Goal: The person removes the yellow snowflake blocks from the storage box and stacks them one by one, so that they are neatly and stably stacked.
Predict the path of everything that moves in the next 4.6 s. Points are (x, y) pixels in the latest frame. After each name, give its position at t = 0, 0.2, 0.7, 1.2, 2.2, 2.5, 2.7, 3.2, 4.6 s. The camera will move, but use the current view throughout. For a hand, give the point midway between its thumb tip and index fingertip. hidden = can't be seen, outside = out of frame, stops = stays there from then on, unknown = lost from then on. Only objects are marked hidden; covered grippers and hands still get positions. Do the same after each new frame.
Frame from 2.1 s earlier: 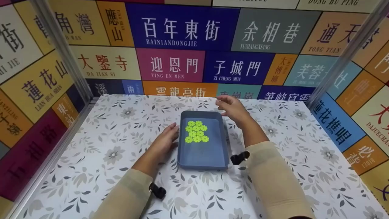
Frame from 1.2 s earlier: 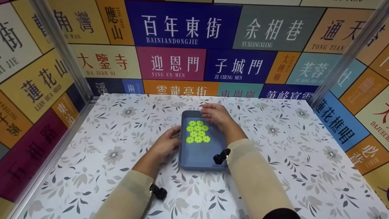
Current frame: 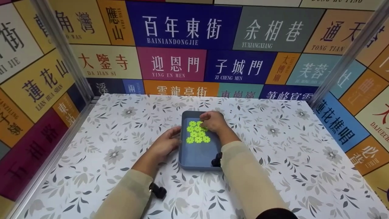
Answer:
yellow snowflake block: (200, 123) (200, 124) (201, 122) (201, 116) (226, 110) (234, 114) (236, 117) (239, 124) (244, 128)
right hand: (204, 118) (204, 118) (205, 115) (205, 108) (233, 102) (240, 107) (243, 110) (247, 116) (250, 120)

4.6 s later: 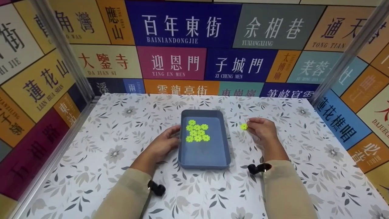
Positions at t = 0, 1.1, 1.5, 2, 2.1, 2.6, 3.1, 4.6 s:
yellow snowflake block: (204, 127) (204, 127) (204, 127) (204, 127) (204, 127) (204, 127) (204, 127) (205, 119)
right hand: (251, 119) (247, 110) (238, 110) (225, 111) (221, 111) (208, 110) (208, 115) (206, 117)

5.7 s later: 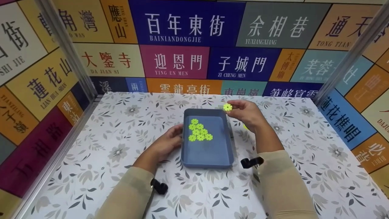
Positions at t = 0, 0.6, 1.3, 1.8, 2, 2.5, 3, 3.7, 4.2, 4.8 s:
yellow snowflake block: (227, 108) (247, 113) (251, 122) (248, 125) stops
right hand: (230, 105) (250, 111) (254, 120) (251, 122) (251, 123) (251, 124) (252, 118) (225, 109) (211, 115) (208, 119)

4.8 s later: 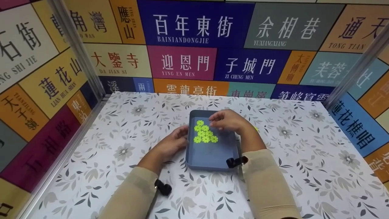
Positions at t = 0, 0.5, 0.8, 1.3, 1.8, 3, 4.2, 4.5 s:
yellow snowflake block: (214, 139) (214, 139) (213, 139) (214, 139) (214, 139) (224, 119) (256, 123) (256, 126)
right hand: (214, 120) (216, 133) (217, 134) (218, 135) (218, 136) (227, 118) (258, 120) (258, 123)

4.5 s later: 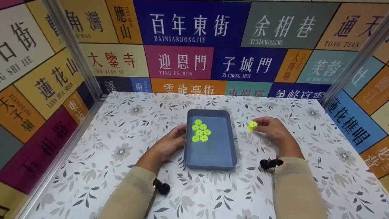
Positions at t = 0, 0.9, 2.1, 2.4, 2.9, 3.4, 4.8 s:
right hand: (256, 122) (255, 125) (249, 107) (241, 107) (219, 108) (210, 116) (211, 129)

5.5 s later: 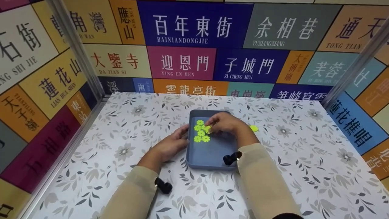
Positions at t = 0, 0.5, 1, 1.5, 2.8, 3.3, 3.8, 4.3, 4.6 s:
yellow snowflake block: (208, 130) (212, 119) (233, 116) (251, 120) (253, 127) stops
right hand: (211, 126) (216, 114) (237, 111) (255, 115) (260, 122) (260, 123) (261, 122) (255, 115) (244, 112)

